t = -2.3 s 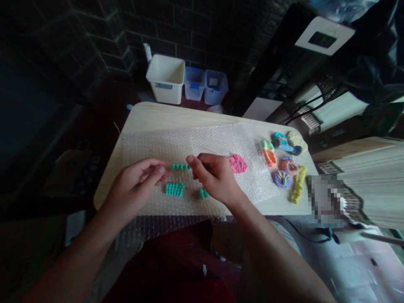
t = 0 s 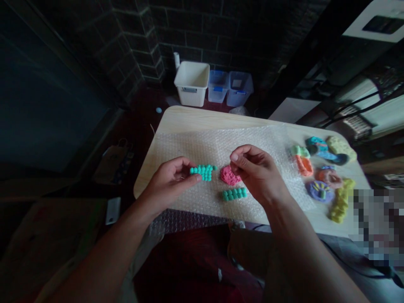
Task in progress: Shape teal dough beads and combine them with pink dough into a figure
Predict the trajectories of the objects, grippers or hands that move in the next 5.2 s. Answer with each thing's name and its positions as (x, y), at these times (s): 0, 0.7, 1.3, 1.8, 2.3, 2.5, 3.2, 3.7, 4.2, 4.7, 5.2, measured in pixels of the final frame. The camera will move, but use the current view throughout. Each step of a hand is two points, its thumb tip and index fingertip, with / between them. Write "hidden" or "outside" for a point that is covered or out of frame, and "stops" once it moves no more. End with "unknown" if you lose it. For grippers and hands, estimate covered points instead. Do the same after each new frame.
small teal dough bead: hidden (234, 163) hidden hidden (227, 164) (223, 164) hidden hidden (206, 169) stops
left hand: (203, 176)/(197, 171) (202, 176)/(196, 171) (202, 175)/(196, 170) (203, 176)/(197, 170) (203, 175)/(198, 169) (204, 176)/(199, 168) (207, 176)/(202, 169) (208, 176)/(204, 169) (209, 178)/(205, 171) stops
right hand: (231, 153)/(234, 156) (233, 166)/(229, 160) (236, 161)/(232, 162) (232, 158)/(227, 155) (222, 171)/(228, 164) (220, 171)/(221, 165) (214, 169)/(217, 163) (209, 172)/(209, 167) (207, 173)/(207, 170) (210, 174)/(209, 172) (210, 175)/(209, 173)

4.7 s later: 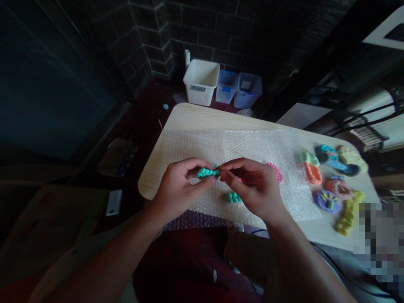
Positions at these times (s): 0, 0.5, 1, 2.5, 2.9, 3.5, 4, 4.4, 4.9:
teal dough bead cluster: (206, 173) (207, 174) (208, 174) (212, 189) stops
small teal dough bead: (217, 171) (217, 170) (218, 170) hidden hidden hidden (242, 160) stops
left hand: (217, 178)/(214, 171) (217, 179)/(215, 172) (217, 180)/(215, 173) (220, 174)/(208, 177) (221, 178)/(216, 183) (220, 177)/(217, 181) (202, 163)/(196, 158) (205, 173)/(200, 171) (194, 172)/(200, 171)
right hand: (220, 174)/(218, 172) (219, 175)/(218, 174) (220, 175)/(219, 174) (213, 179)/(208, 175) (218, 179)/(212, 180) (216, 183)/(219, 185) (237, 164)/(242, 158) (237, 158)/(240, 167) (234, 162)/(236, 157)

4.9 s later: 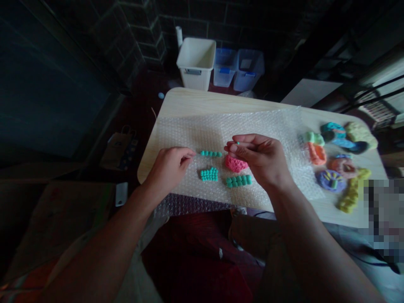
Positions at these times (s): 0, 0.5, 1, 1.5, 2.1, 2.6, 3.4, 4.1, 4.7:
teal dough bead cluster: (209, 174) (209, 174) (212, 173) (214, 173) (216, 167) (213, 157) (206, 153) (201, 152) (205, 154)
left hand: (191, 159)/(198, 158) (194, 159)/(198, 162) (205, 175)/(202, 169) (206, 177)/(208, 171) (212, 173)/(212, 163) (210, 161)/(205, 149) (200, 152)/(198, 144) (205, 156)/(200, 147) (209, 160)/(202, 150)
right hand: (231, 145)/(233, 140) (232, 142)/(232, 142) (234, 144)/(240, 144) (236, 140)/(236, 139) (233, 144)/(235, 142) (237, 140)/(237, 140) (256, 122)/(246, 148) (230, 144)/(237, 147) (229, 145)/(234, 150)

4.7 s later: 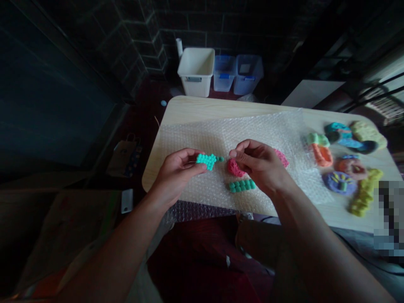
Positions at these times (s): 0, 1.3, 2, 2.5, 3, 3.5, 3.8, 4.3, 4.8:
right hand: (230, 151)/(236, 156) (228, 164)/(233, 163) (229, 166)/(232, 164) (227, 158)/(223, 158) (230, 162)/(236, 164) (238, 144)/(237, 166) (233, 149)/(225, 148) (234, 148)/(230, 153) (239, 145)/(241, 153)

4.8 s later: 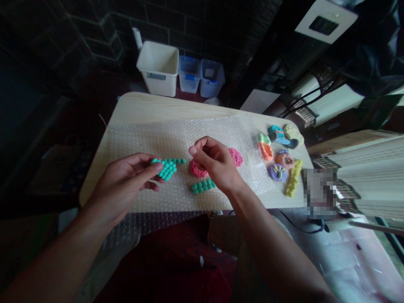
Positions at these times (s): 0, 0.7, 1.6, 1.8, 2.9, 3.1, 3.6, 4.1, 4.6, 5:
left hand: (168, 166)/(162, 164) (168, 166)/(163, 164) (171, 170)/(168, 165) (170, 170)/(167, 165) (172, 171)/(168, 166) stops
right hand: (189, 147)/(196, 154) (190, 147)/(187, 146) (181, 159)/(188, 153) (180, 159)/(186, 155) (191, 141)/(192, 157) (183, 151)/(190, 152) (179, 154)/(185, 156) (192, 146)/(190, 158) (181, 159)/(185, 151) (170, 167)/(170, 164)

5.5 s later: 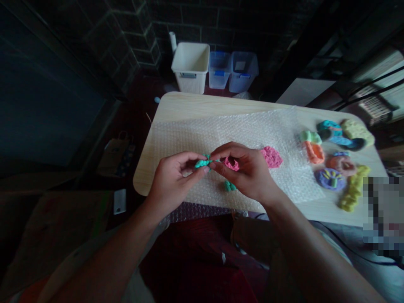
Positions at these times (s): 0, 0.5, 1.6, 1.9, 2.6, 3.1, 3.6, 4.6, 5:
teal dough bead cluster: (202, 163) (204, 165) (200, 188) (201, 187) (202, 191) (201, 189) (190, 174) (189, 143) (188, 144)
left hand: (211, 168)/(208, 162) (212, 170)/(210, 163) (203, 190)/(203, 187) (205, 189)/(204, 186) (202, 192)/(204, 192) (201, 190)/(203, 187) (192, 176)/(192, 174) (188, 144)/(188, 143) (190, 145)/(187, 143)
right hand: (209, 165)/(208, 163) (214, 164)/(211, 165) (206, 183)/(202, 183) (206, 184)/(203, 184) (205, 181)/(208, 186) (211, 165)/(215, 172) (216, 159)/(216, 160) (235, 143)/(234, 139) (239, 138)/(244, 147)

